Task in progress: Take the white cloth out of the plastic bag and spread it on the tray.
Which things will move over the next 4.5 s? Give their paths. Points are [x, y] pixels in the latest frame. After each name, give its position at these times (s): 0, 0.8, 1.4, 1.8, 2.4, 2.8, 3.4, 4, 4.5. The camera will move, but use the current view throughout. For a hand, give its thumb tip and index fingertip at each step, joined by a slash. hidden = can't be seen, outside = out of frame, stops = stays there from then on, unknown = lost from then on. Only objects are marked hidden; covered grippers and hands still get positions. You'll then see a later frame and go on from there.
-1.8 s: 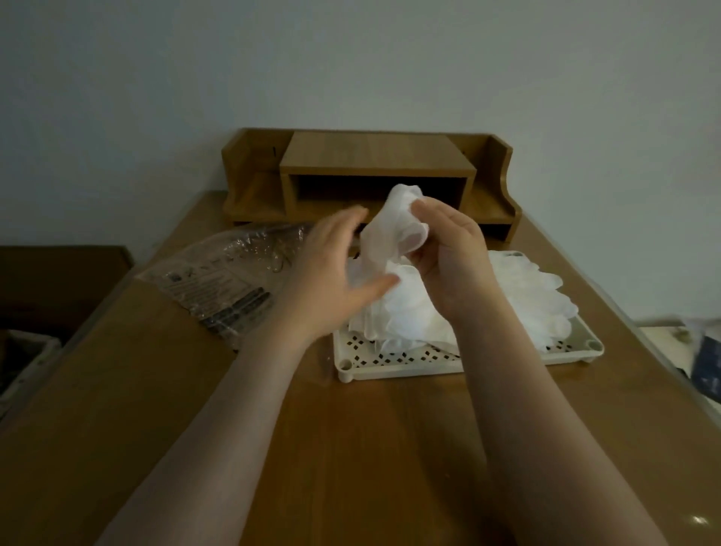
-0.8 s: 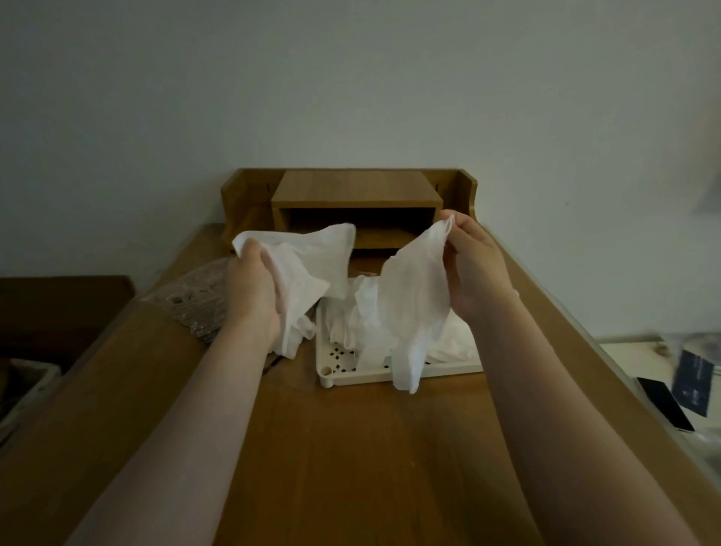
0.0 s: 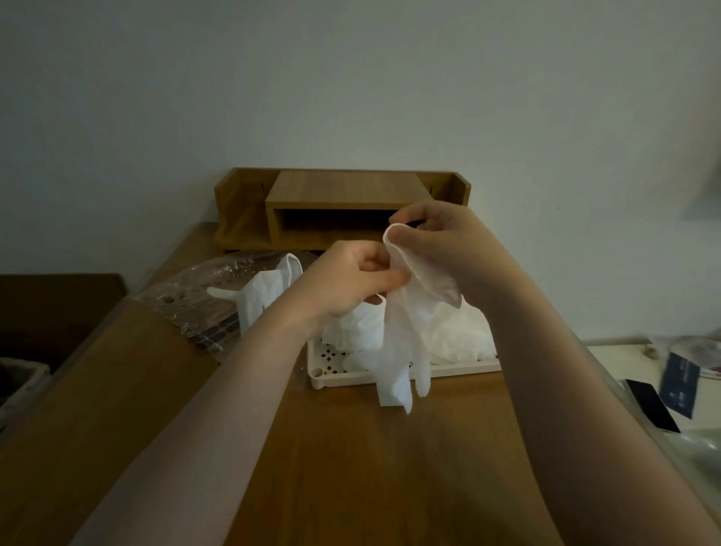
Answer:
white disposable glove: [406, 317] [394, 263] [418, 311] [428, 303] [422, 310] [413, 308] [408, 309] hidden hidden
white disposable glove: [264, 295] [264, 295] [264, 295] [264, 295] [264, 295] [264, 295] [264, 295] [271, 309] [320, 272]
left hand: [410, 271]/[414, 266] [368, 233]/[394, 225] [412, 267]/[407, 280] [374, 256]/[377, 260] [359, 267]/[344, 279] [416, 311]/[403, 280] [401, 315]/[379, 274] [243, 261]/[263, 249] [289, 237]/[308, 234]
right hand: [385, 227]/[387, 227] [400, 237]/[399, 251] [406, 282]/[401, 264] [459, 283]/[460, 290] [445, 285]/[449, 271] [403, 328]/[408, 287] [407, 331]/[421, 277] [268, 286]/[289, 282] [352, 239]/[346, 244]

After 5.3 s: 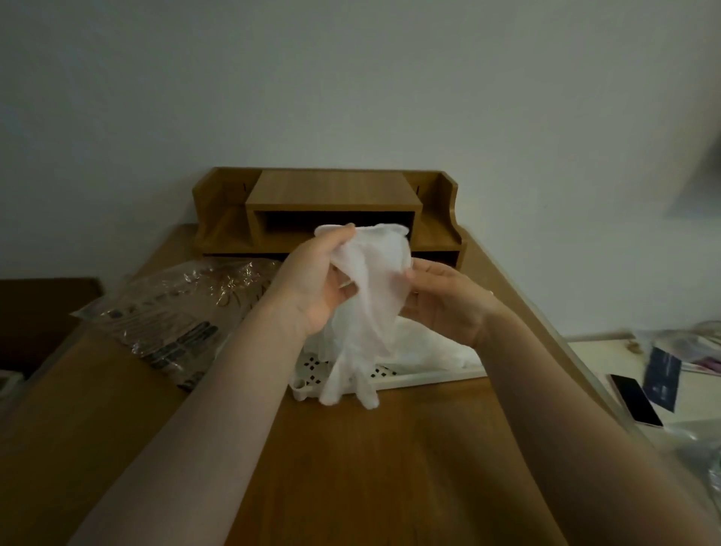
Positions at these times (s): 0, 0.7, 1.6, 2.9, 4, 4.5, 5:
white disposable glove: [367, 298] [410, 330] [412, 321] hidden hidden hidden hidden
white disposable glove: hidden [241, 347] [241, 347] [265, 349] [332, 295] [331, 281] [384, 285]
left hand: [360, 224]/[371, 230] [367, 276]/[376, 281] [347, 267]/[334, 256] [274, 333]/[279, 313] [247, 256]/[267, 257] [263, 281]/[268, 261] [295, 273]/[295, 258]
right hand: [392, 266]/[372, 274] [392, 304]/[399, 319] [456, 248]/[456, 246] [294, 319]/[291, 315] [379, 281]/[373, 268] [384, 279]/[377, 264] [426, 219]/[414, 221]

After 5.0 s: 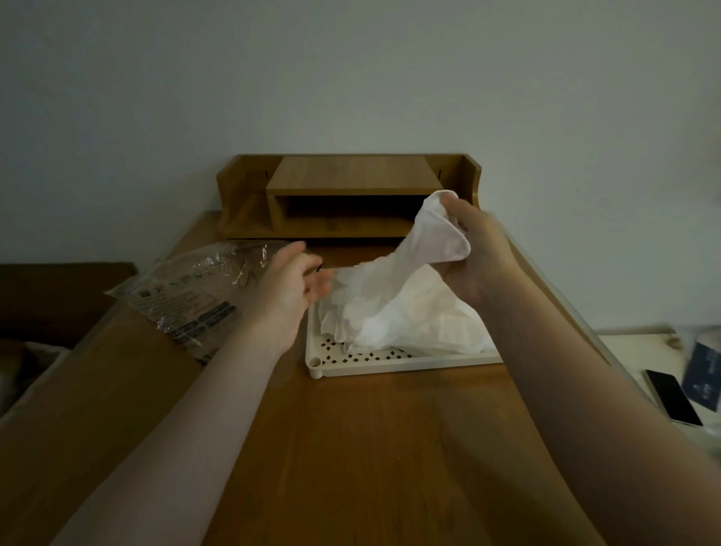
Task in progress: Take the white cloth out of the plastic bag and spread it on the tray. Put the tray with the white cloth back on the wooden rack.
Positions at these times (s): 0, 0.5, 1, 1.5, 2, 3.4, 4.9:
white disposable glove: [397, 265] [422, 253] [386, 299] [421, 302] [451, 305] [412, 301] hidden
pile of white gloves: [419, 313] [419, 313] [419, 313] [419, 313] [419, 313] [419, 313] [433, 244]
white perforated tray: [424, 331] [424, 331] [424, 331] [424, 331] [424, 331] [424, 331] [430, 270]
left hand: [311, 254]/[311, 240] [439, 206]/[437, 208] [370, 250]/[405, 220] [346, 256]/[387, 233] [415, 252]/[424, 257] [407, 318]/[377, 276] [327, 267]/[326, 240]
right hand: [442, 199]/[430, 201] [443, 181]/[418, 203] [400, 269]/[381, 267] [404, 261]/[397, 274] [441, 293]/[424, 300] [418, 324]/[422, 276] [545, 277]/[532, 280]

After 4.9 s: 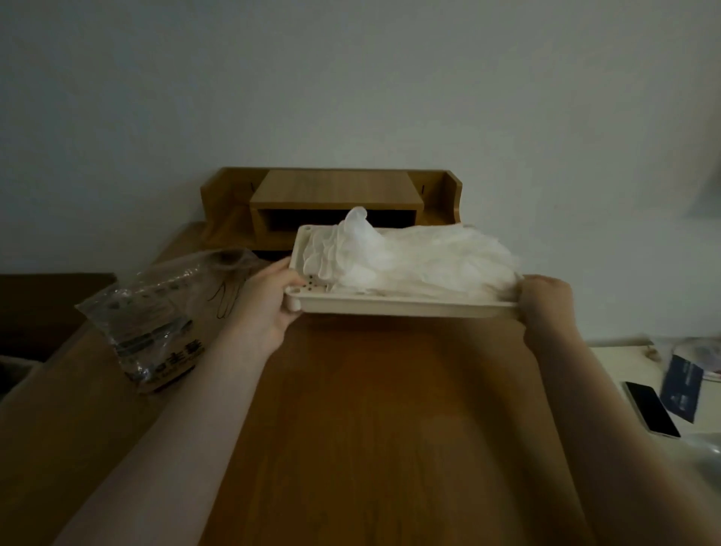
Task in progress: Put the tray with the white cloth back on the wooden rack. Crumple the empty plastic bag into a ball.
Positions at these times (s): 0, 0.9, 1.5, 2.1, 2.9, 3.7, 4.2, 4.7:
pile of white gloves: [408, 259] [346, 176] [342, 166] stops
white perforated tray: [408, 284] [346, 197] [341, 183] [334, 184] stops
clear printed plastic bag: [169, 319] [169, 319] [169, 319] [169, 319] [241, 347] [320, 293] [385, 294] [652, 437]
left hand: [306, 280]/[307, 253] [250, 188]/[258, 193] [248, 173]/[250, 179] [285, 251]/[256, 243] [284, 277]/[300, 282] [328, 293]/[327, 276] [383, 289]/[381, 258] [639, 418]/[634, 373]
right hand: [520, 291]/[508, 293] [436, 207]/[431, 203] [424, 190]/[415, 182] [403, 206]/[399, 188] [293, 314]/[280, 325] [320, 321]/[307, 291] [370, 298]/[395, 258] [636, 442]/[642, 387]

